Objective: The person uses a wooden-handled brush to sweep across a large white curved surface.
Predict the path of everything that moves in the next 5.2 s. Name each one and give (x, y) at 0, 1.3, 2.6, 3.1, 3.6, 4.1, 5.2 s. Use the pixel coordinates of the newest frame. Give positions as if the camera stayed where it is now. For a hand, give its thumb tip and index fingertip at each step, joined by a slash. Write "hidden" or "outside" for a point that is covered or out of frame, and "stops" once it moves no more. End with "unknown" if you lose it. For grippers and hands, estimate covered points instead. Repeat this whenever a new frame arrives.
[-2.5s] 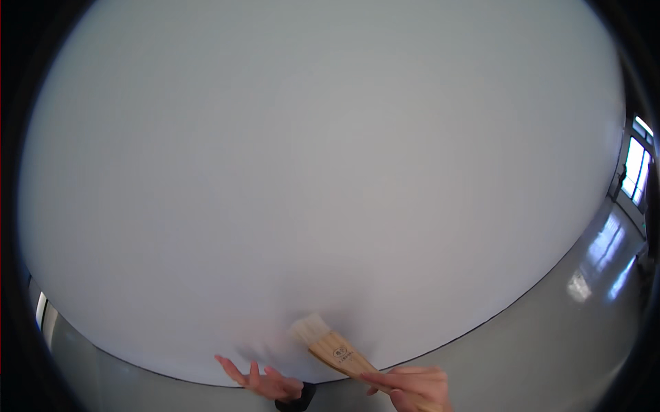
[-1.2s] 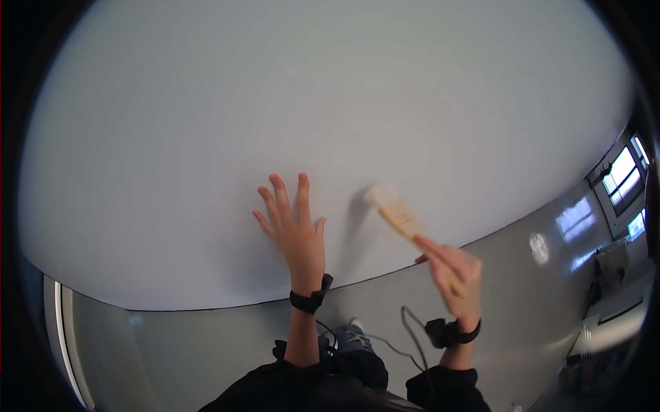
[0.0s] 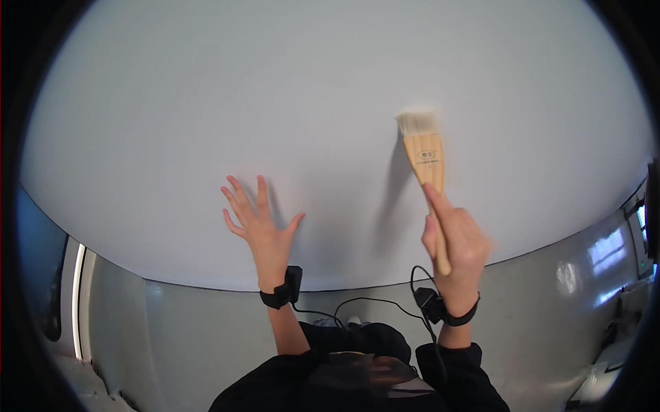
wooden-handled flat brush: (430, 175) (435, 223) (408, 253) (420, 222) (389, 255) (367, 259) (395, 237)
right hand: (431, 221)/(435, 191) (440, 258)/(437, 237) (413, 261)/(411, 252) (420, 259)/(425, 236) (394, 275)/(394, 258) (367, 274)/(366, 259) (406, 254)/(402, 242)

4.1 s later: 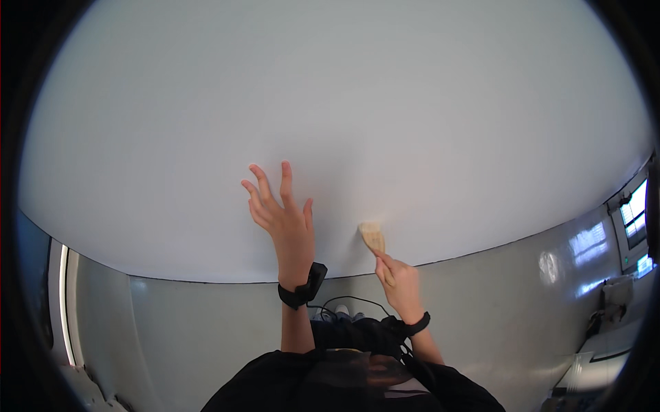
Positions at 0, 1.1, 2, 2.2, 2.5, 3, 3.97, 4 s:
wooden-handled flat brush: (377, 247) (408, 225) (504, 155) (509, 106) (467, 196) (452, 229) (423, 250) (422, 250)
left hand: (310, 196)/(285, 160) (314, 182)/(296, 148) (303, 171)/(265, 120) (306, 173)/(260, 123) (305, 177)/(258, 128) (313, 182)/(265, 136) (310, 184)/(258, 140) (311, 184)/(258, 141)
right hand: (378, 262)/(376, 248) (420, 241)/(415, 229) (500, 223)/(516, 171) (500, 171)/(512, 120) (476, 239)/(478, 203) (455, 253)/(456, 232) (429, 259)/(425, 245) (428, 260)/(423, 247)

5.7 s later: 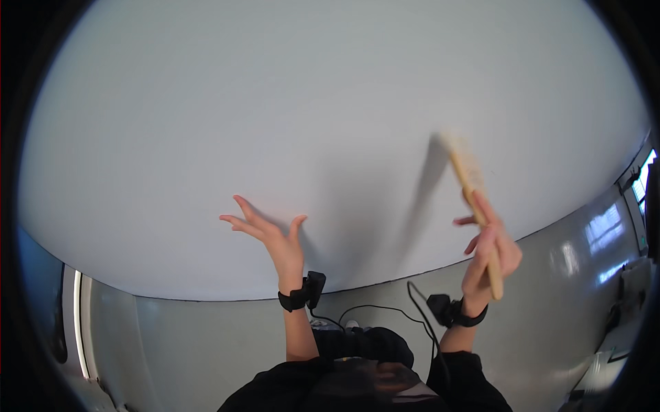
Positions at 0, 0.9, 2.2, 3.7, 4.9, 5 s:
wooden-handled flat brush: (471, 193) (440, 222) (434, 246) (409, 221) (525, 117) (508, 114)
left hand: (304, 208)/(236, 196) (307, 208)/(238, 199) (323, 202)/(250, 179) (288, 183)/(308, 150) (356, 104)/(331, 88) (350, 106)/(318, 94)
right hand: (483, 220)/(478, 193) (440, 243)/(439, 222) (428, 263)/(428, 245) (400, 230)/(398, 212) (510, 149)/(513, 129) (499, 143)/(502, 124)

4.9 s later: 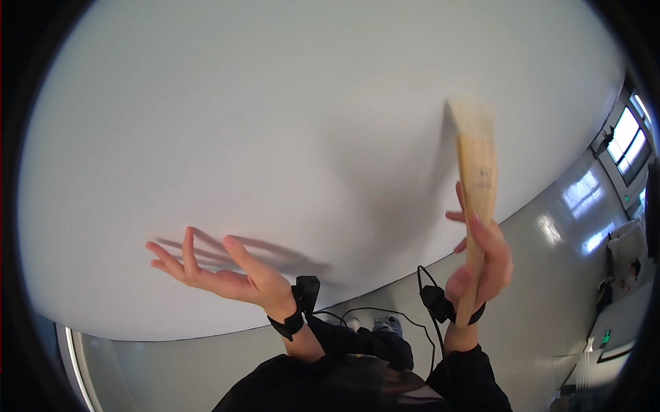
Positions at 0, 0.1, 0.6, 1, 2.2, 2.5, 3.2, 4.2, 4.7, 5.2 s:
wooden-handled flat brush: (478, 196) (451, 190) (391, 251) (399, 157) (527, 131) (496, 166) (456, 215) (443, 227) (417, 219) (493, 172)
left hand: (223, 234)/(188, 224) (217, 238)/(177, 235) (221, 234)/(173, 234) (258, 206)/(189, 187) (291, 196)/(227, 162) (295, 195)/(234, 163) (309, 180)/(250, 142) (302, 193)/(262, 155) (303, 196)/(264, 156) (295, 192)/(225, 165)
right hand: (450, 255)/(458, 215) (435, 242)/(442, 207) (395, 291)/(393, 262) (403, 199)/(397, 167) (539, 149)/(519, 147) (507, 167)/(494, 175) (454, 219)/(444, 224) (446, 226)/(436, 246) (418, 240)/(412, 237) (490, 197)/(476, 203)

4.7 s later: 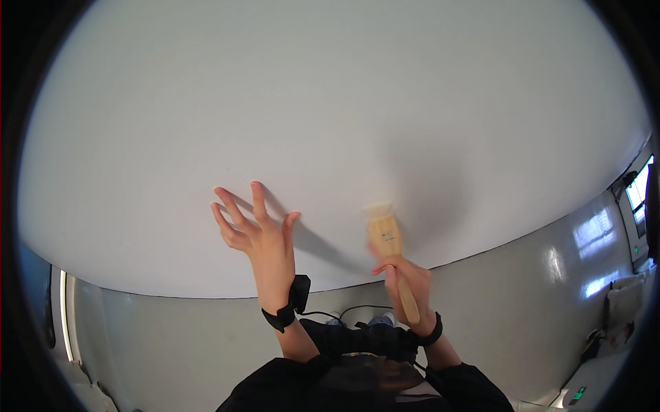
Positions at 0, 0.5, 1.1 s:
wooden-handled flat brush: (390, 248) (468, 225) (390, 253)
left hand: (291, 209)/(255, 177) (280, 209)/(219, 185) (302, 218)/(268, 173)
right hand: (387, 268)/(381, 265) (458, 249)/(441, 252) (386, 262)/(380, 270)

